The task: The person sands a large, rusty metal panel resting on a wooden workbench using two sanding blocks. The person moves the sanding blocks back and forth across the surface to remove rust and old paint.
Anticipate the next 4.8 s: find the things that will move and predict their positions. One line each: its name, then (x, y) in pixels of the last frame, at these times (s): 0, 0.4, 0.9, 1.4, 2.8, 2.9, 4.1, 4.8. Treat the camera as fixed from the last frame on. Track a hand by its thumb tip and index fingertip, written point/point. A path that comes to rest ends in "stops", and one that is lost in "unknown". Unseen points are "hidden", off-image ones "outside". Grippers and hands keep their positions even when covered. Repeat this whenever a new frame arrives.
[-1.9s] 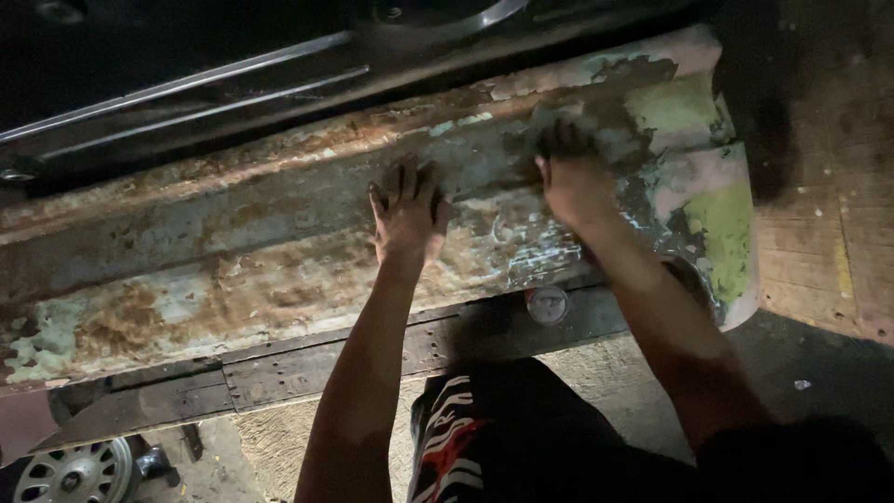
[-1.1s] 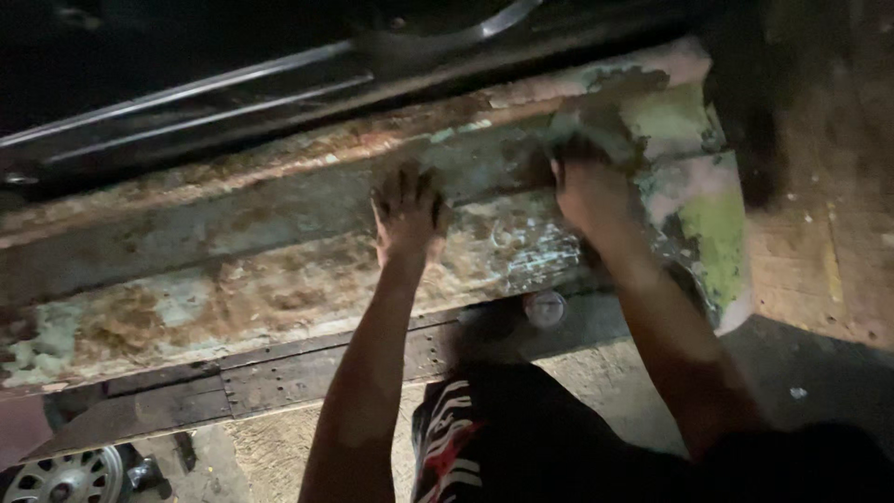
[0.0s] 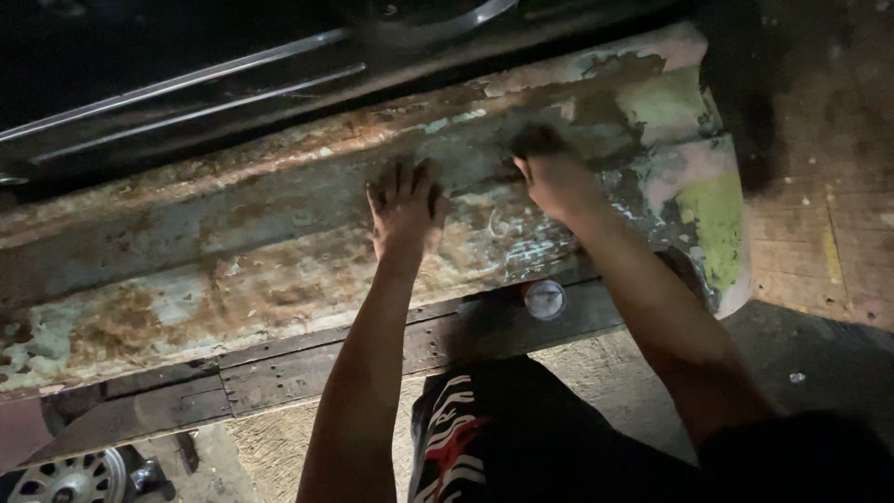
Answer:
green sanding pad: (541, 147) (522, 183) (529, 174) (634, 173) (546, 176) (523, 202) (425, 234) (415, 259)
left hand: (444, 199)/(427, 164) (447, 200)/(428, 166) (447, 198)/(428, 165) (441, 204)/(424, 170) (344, 232)/(333, 199) (297, 250)/(280, 217) (301, 247)/(284, 213) (306, 245)/(288, 214)
right hand: (516, 163)/(521, 151) (511, 213)/(513, 185) (512, 194)/(515, 179) (622, 177)/(622, 158) (534, 203)/(542, 173) (514, 232)/(514, 194) (416, 261)/(413, 230) (417, 296)/(409, 254)

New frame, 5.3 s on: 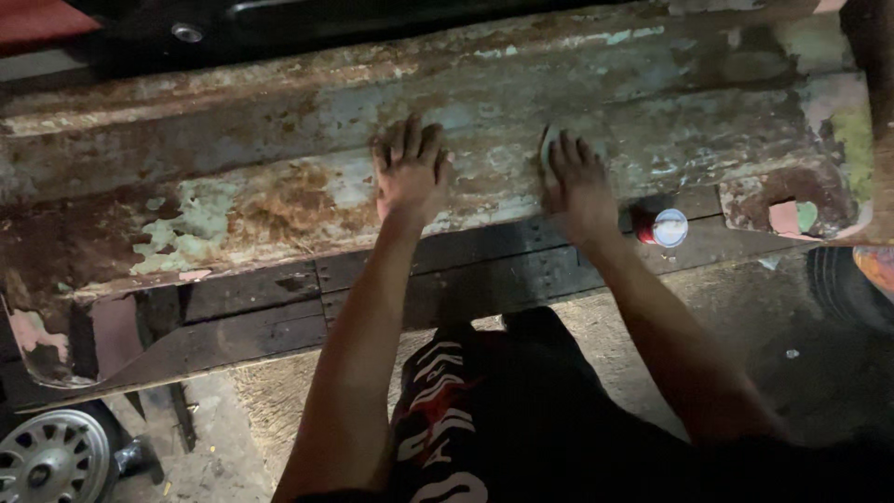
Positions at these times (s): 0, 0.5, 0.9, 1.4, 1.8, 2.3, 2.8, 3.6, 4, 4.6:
green sanding pad: (563, 158) (545, 129) (547, 156) (574, 182) (558, 114) (546, 123) (548, 169) (547, 109) (547, 173) (544, 181)
left hand: (449, 160)/(435, 128) (442, 160)/(432, 122) (438, 156)/(426, 130) (433, 170)/(404, 132) (432, 174)/(409, 140) (429, 172)/(407, 137) (430, 171)/(407, 135) (432, 171)/(408, 135) stops
right hand: (551, 184)/(555, 142) (526, 147)/(531, 116) (531, 181)/(538, 138) (560, 204)/(560, 166) (541, 134)/(546, 94) (534, 147)/(525, 113) (541, 193)/(523, 164) (534, 125)/(530, 95) (545, 199)/(538, 158) (544, 210)/(533, 164)

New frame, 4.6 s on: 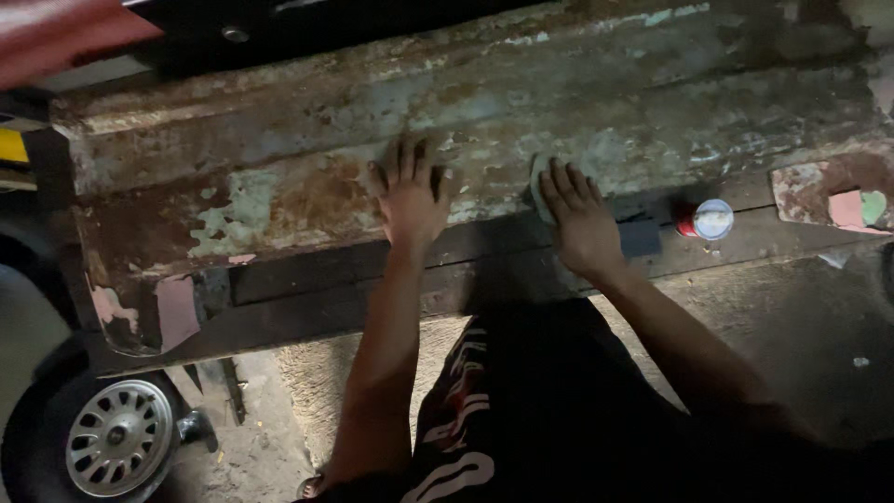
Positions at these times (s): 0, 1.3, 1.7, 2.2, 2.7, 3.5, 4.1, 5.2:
green sanding pad: (556, 186) (543, 183) (531, 120) (521, 129) (533, 177) (515, 156) (510, 175) (540, 177)
left hand: (449, 174)/(431, 139) (450, 175)/(430, 143) (450, 173)/(431, 146) (450, 173)/(428, 143) (447, 175)/(429, 141) (449, 175)/(430, 145) (443, 174)/(430, 141) (404, 181)/(373, 149)
right hand: (556, 215)/(545, 169) (544, 210)/(531, 165) (519, 153)/(521, 106) (509, 158)/(507, 116) (527, 205)/(519, 162) (497, 173)/(496, 137) (499, 197)/(492, 175) (533, 207)/(517, 176)

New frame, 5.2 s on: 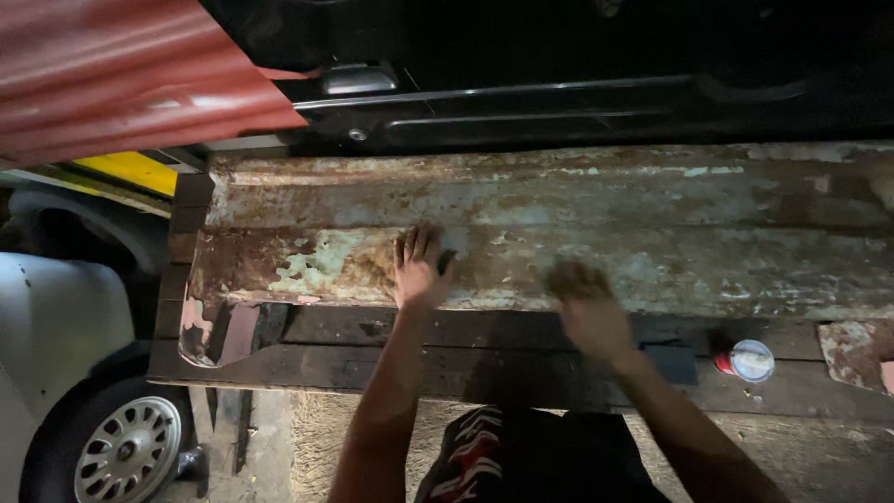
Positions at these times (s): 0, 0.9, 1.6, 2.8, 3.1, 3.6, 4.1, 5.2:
green sanding pad: (571, 281) (599, 285) (609, 284) (590, 277) (578, 236) (587, 288) (574, 291) (542, 255)
left hand: (455, 258)/(436, 228) (460, 261)/(441, 232) (509, 269)/(490, 229) (505, 268)/(492, 236) (505, 268)/(487, 235) (503, 268)/(483, 233) (504, 271)/(486, 237) (498, 270)/(490, 241)
right hand: (560, 305)/(551, 276) (587, 307)/(586, 274) (596, 310)/(595, 278) (578, 293)/(572, 263) (560, 242)/(564, 214) (574, 306)/(572, 271) (561, 309)/(557, 277) (531, 283)/(529, 252)

